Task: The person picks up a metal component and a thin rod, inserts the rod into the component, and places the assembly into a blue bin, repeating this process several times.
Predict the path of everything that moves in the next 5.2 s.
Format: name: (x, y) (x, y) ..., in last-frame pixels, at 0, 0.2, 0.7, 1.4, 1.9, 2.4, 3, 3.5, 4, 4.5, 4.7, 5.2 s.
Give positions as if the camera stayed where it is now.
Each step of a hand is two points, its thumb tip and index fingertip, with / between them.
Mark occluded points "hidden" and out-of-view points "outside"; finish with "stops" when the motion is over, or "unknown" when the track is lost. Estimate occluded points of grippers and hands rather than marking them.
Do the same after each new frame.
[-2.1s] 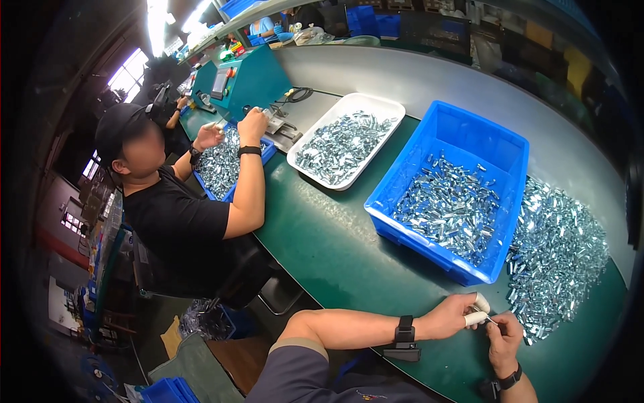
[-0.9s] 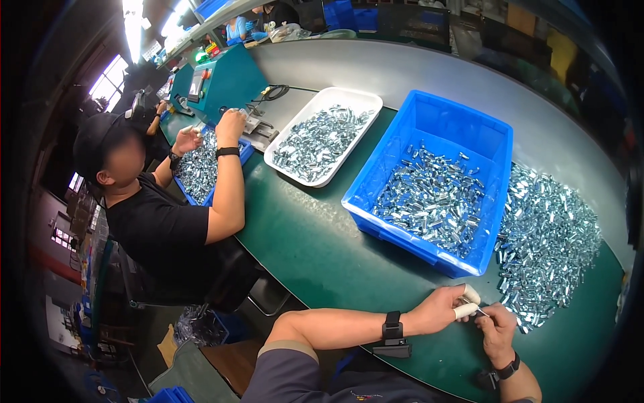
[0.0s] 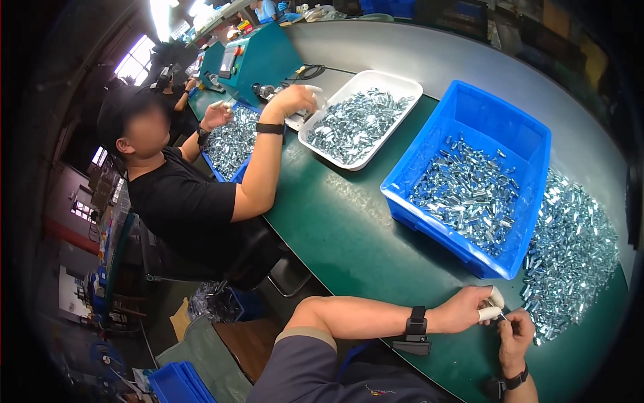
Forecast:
thin metal rod: (504, 317) (503, 318) (503, 318) (504, 319) (504, 318) (502, 317) (503, 317) (502, 317) (503, 312) (509, 305) (515, 296) (515, 290)
small silver metal component: (494, 306) (494, 307) (493, 307) (494, 308) (494, 307) (493, 307) (493, 306) (493, 306) (495, 302) (498, 298) (497, 290) hidden
left hand: (498, 311)/(499, 308) (498, 312)/(499, 308) (498, 313)/(499, 310) (498, 312)/(499, 309) (498, 313)/(499, 309) (497, 313)/(499, 310) (498, 312)/(499, 309) (497, 313)/(499, 309) (499, 309)/(501, 305) (502, 305)/(503, 301) (499, 295)/(502, 289) (492, 207)/(491, 198)
right hand: (508, 318)/(503, 324) (507, 319)/(502, 327) (506, 321)/(500, 328) (504, 321)/(502, 324) (503, 322)/(501, 324) (504, 320)/(501, 325) (507, 319)/(502, 326) (504, 319)/(500, 326) (507, 314)/(502, 321) (520, 306)/(511, 313) (529, 300)/(520, 305) (531, 294)/(520, 300)

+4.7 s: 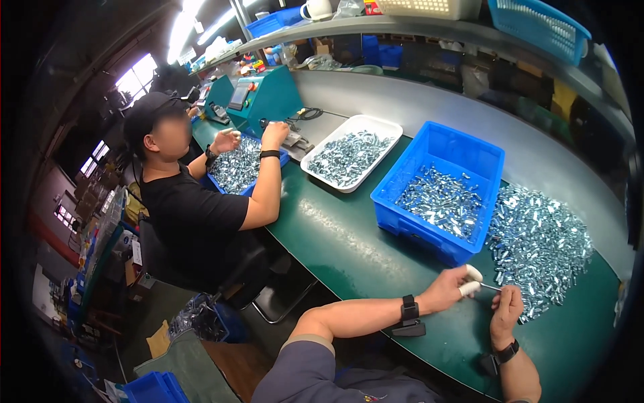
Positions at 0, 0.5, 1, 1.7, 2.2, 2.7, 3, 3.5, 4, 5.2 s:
thin metal rod: (491, 287) (489, 280) (484, 278) (505, 325) (508, 303) (490, 333) (470, 308) (458, 308) (460, 308) (458, 315)
small silver metal component: hidden hidden hidden hidden hidden (479, 289) (462, 286) (450, 294) (450, 293) (452, 309)
left hand: (475, 284)/(477, 280) (457, 208)/(455, 202) (456, 208)/(453, 202) (445, 200)/(441, 196) (449, 209)/(449, 202) (464, 291)/(475, 284) (456, 289)/(464, 283) (449, 289)/(452, 284) (445, 292)/(447, 284) (446, 312)/(450, 305)
right hand: (505, 288)/(497, 294) (505, 280)/(496, 289) (497, 278)/(491, 286) (516, 331)/(518, 327) (516, 307)/(517, 302) (501, 337)/(504, 334) (475, 317)/(480, 314) (466, 320)/(465, 317) (468, 320)/(467, 318) (466, 321)/(466, 322)

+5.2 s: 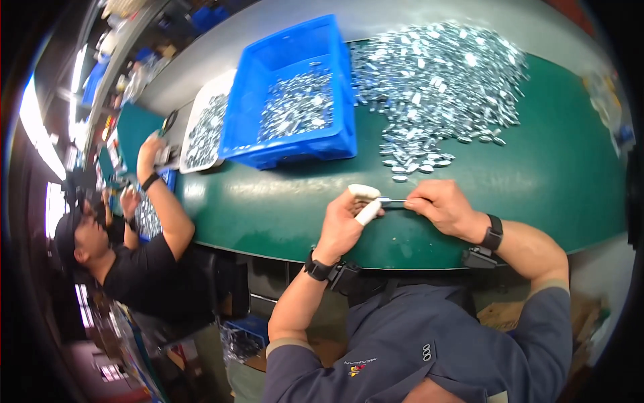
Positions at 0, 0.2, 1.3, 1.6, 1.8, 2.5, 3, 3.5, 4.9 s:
thin metal rod: (396, 201) (395, 201) (386, 200) (385, 202) (385, 202) (393, 193) (398, 197) (398, 183) (398, 182)
small silver metal component: (382, 200) (381, 202) (297, 112) hidden hidden hidden hidden hidden hidden
small silver metal component: hidden hidden hidden (391, 165) (383, 158) (372, 190) (385, 200) (334, 166) hidden
left hand: (380, 206)/(379, 196) (375, 204)/(374, 194) (294, 122)/(286, 108) (380, 169)/(391, 154) (371, 169)/(379, 156) (367, 195)/(363, 182) (385, 202)/(382, 195) (330, 170)/(325, 164) (365, 183)/(363, 176)
right hand: (410, 203)/(413, 203) (408, 200)/(411, 199) (402, 202)/(408, 204) (401, 206)/(407, 206) (401, 205)/(405, 204) (407, 193)/(410, 197) (406, 193)/(411, 198) (417, 176)/(417, 190) (416, 177)/(414, 180)

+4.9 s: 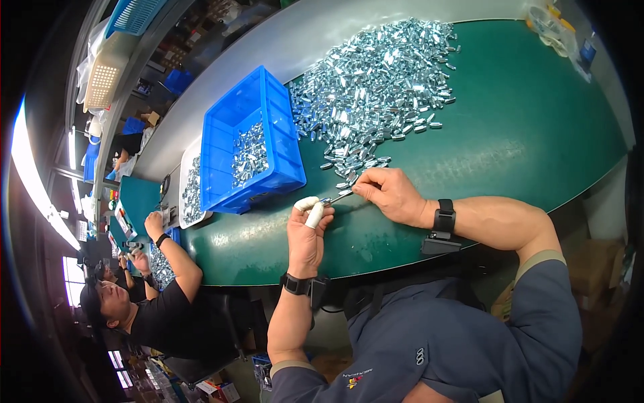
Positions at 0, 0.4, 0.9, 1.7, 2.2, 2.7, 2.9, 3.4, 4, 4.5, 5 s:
small silver metal component: (325, 203) (326, 204) (342, 203) hidden hidden hidden hidden hidden hidden hidden hidden
small silver metal component: hidden hidden hidden (329, 167) (320, 190) (332, 200) (337, 206) (344, 203) hidden hidden hidden
left hand: (318, 205)/(316, 199) (319, 210)/(316, 203) (338, 208)/(333, 200) (329, 177)/(327, 159) (312, 193)/(312, 183) (330, 203)/(326, 196) (333, 208)/(330, 201) (342, 206)/(340, 201) (274, 166)/(266, 153) (320, 189)/(316, 175) (321, 195)/(317, 187)
right hand: (356, 188)/(359, 191) (356, 188)/(361, 193) (352, 195)/(364, 203) (351, 187)/(359, 200) (352, 189)/(358, 195) (352, 187)/(361, 201) (351, 193)/(362, 203) (350, 196)/(364, 205) (356, 174)/(364, 195) (353, 179)/(361, 194) (353, 181)/(360, 191)

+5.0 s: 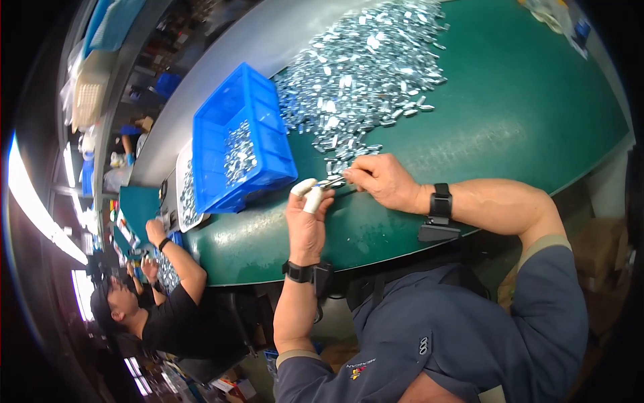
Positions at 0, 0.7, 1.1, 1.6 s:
thin metal rod: (334, 180) (343, 166) (348, 157) (338, 186)
left hand: (318, 190)/(314, 180) (314, 185)/(306, 183) (326, 186)/(320, 175) (330, 200)/(324, 195)
right hand: (349, 174)/(358, 183) (364, 162)/(372, 177) (365, 150)/(367, 169) (353, 175)/(363, 187)

